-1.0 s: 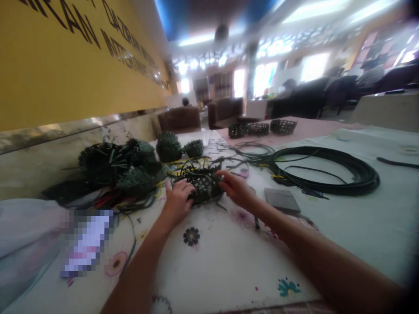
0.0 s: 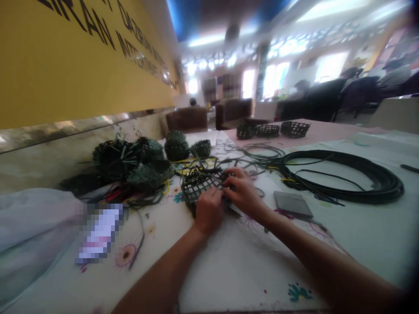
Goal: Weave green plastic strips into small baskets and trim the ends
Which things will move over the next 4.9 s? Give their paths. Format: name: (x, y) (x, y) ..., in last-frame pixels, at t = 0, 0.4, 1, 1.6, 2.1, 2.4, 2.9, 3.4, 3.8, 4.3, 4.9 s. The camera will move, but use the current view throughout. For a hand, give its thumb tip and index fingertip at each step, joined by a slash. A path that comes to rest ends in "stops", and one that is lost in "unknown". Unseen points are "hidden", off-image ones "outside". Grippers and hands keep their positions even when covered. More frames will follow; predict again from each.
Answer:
green open-weave basket with loose strip ends: (203, 189) (200, 187) (207, 191) (204, 191) (203, 192) (204, 192) (204, 191) (192, 190) (197, 192) (199, 194) (202, 194)
large black-handled scissors: hidden hidden (243, 195) (243, 195) (241, 193) (251, 192) (260, 169) (245, 197) (234, 200) (235, 202) (230, 200)
left hand: (222, 195)/(224, 198) (214, 192)/(219, 191) (220, 192)/(220, 194) (217, 194)/(219, 194) (216, 196)/(218, 193) (216, 197)/(219, 191) (217, 195)/(217, 192) (202, 185)/(202, 185) (209, 190)/(212, 190) (214, 196)/(218, 194) (216, 195)/(219, 196)
right hand: (226, 187)/(225, 189) (221, 186)/(224, 188) (247, 189)/(252, 190) (265, 203)/(264, 186) (251, 196)/(238, 187) (252, 195)/(245, 185) (255, 176)/(258, 179) (239, 206)/(234, 192) (233, 217)/(228, 197) (232, 213)/(230, 207) (230, 212)/(228, 205)

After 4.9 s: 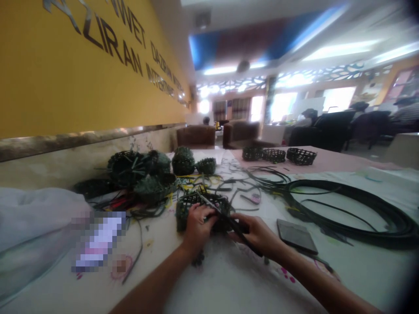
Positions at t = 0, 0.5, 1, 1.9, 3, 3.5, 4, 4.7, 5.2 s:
green open-weave basket with loose strip ends: (203, 212) (204, 211) (204, 211) (208, 210) (231, 219) (230, 222) (230, 222) (228, 218) (220, 215)
large black-handled scissors: (230, 222) (236, 222) (235, 223) (262, 204) hidden hidden hidden hidden hidden
left hand: (217, 216)/(220, 217) (217, 216)/(221, 215) (218, 217)/(220, 217) (201, 222)/(204, 213) (203, 204)/(206, 195) unknown
right hand: (229, 235)/(228, 227) (238, 235)/(233, 215) (239, 234)/(234, 221) (267, 212)/(267, 209) (256, 195)/(244, 197) (254, 205)/(243, 195) (254, 209)/(244, 200) (254, 209)/(244, 202) (246, 216)/(239, 199)

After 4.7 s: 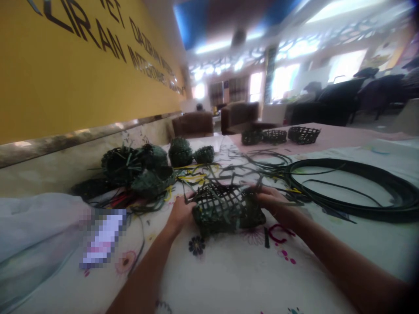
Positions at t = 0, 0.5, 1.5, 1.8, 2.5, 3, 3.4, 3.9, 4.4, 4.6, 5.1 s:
green open-weave basket with loose strip ends: (227, 208) (218, 206) (218, 202) (219, 204) (225, 239) (223, 258) (220, 263) (223, 266) (223, 268) (218, 266) (224, 253)
left hand: (199, 204)/(200, 193) (190, 199)/(192, 192) (185, 186)/(189, 183) (199, 194)/(193, 185) (198, 209)/(203, 200) (213, 229)/(218, 223) (214, 227)/(218, 224) (213, 228)/(217, 229) (213, 227)/(219, 228) (210, 223)/(215, 223) (206, 213)/(206, 210)
right hand: (252, 198)/(242, 190) (244, 206)/(235, 189) (245, 198)/(243, 183) (243, 193)/(242, 184) (248, 192)/(246, 191) (234, 226)/(226, 224) (227, 233)/(228, 237) (231, 220)/(237, 226) (224, 220)/(221, 227) (219, 212)/(224, 218) (232, 190)/(230, 193)

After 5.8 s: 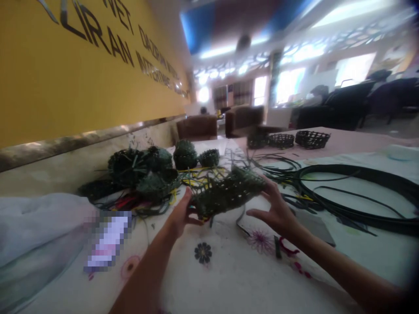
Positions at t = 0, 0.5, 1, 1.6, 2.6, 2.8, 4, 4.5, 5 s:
green open-weave basket with loose strip ends: (225, 194) (232, 195) (215, 193) (203, 190) (203, 193) (203, 193) (212, 193) stops
left hand: (191, 187)/(205, 199) (201, 192)/(206, 198) (186, 190)/(184, 184) (199, 198)/(200, 196) (201, 199)/(204, 199) (205, 198)/(204, 199) (219, 208)/(218, 208) (215, 207)/(217, 212) (219, 207)/(217, 209)
right hand: (246, 209)/(257, 177) (253, 194)/(255, 179) (240, 199)/(238, 183) (213, 197)/(218, 182) (216, 200)/(221, 186) (215, 200)/(221, 187) (225, 185)/(233, 181) (223, 184)/(234, 184) (224, 182)/(237, 183)

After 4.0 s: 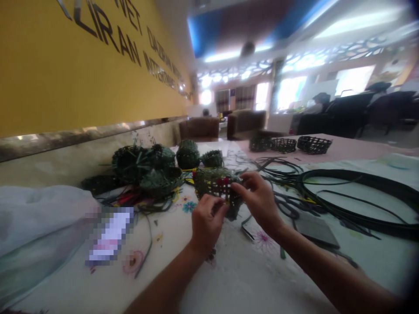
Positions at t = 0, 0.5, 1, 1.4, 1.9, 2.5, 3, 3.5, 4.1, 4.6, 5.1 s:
left hand: (226, 205)/(225, 205) (221, 205)/(223, 209) (225, 205)/(224, 206) (216, 200)/(219, 205) (223, 208)/(228, 207) (225, 205)/(226, 212) (220, 203)/(222, 207) (225, 206)/(227, 206) (223, 205)/(224, 212) (223, 204)/(224, 206) (225, 206)/(223, 214)
right hand: (233, 183)/(240, 179) (231, 181)/(241, 182) (232, 179)/(244, 182) (231, 180)/(243, 183) (226, 184)/(241, 186) (228, 183)/(243, 188) (227, 185)/(244, 189) (230, 182)/(247, 189) (227, 186)/(243, 190) (229, 183)/(245, 190) (230, 182)/(247, 189)

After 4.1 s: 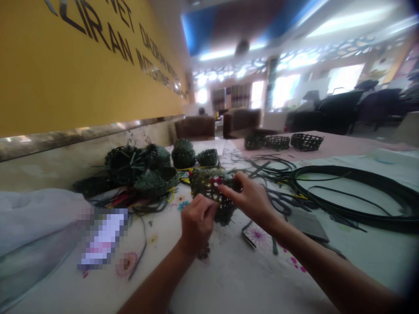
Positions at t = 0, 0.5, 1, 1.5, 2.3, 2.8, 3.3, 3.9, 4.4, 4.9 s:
left hand: (215, 203)/(216, 211) (215, 203)/(216, 205) (217, 205)/(216, 212) (214, 201)/(216, 206) (218, 201)/(217, 205) (214, 209)/(213, 208) (215, 204)/(215, 203) (217, 205)/(220, 202) (214, 203)/(217, 201) (216, 204)/(220, 197)

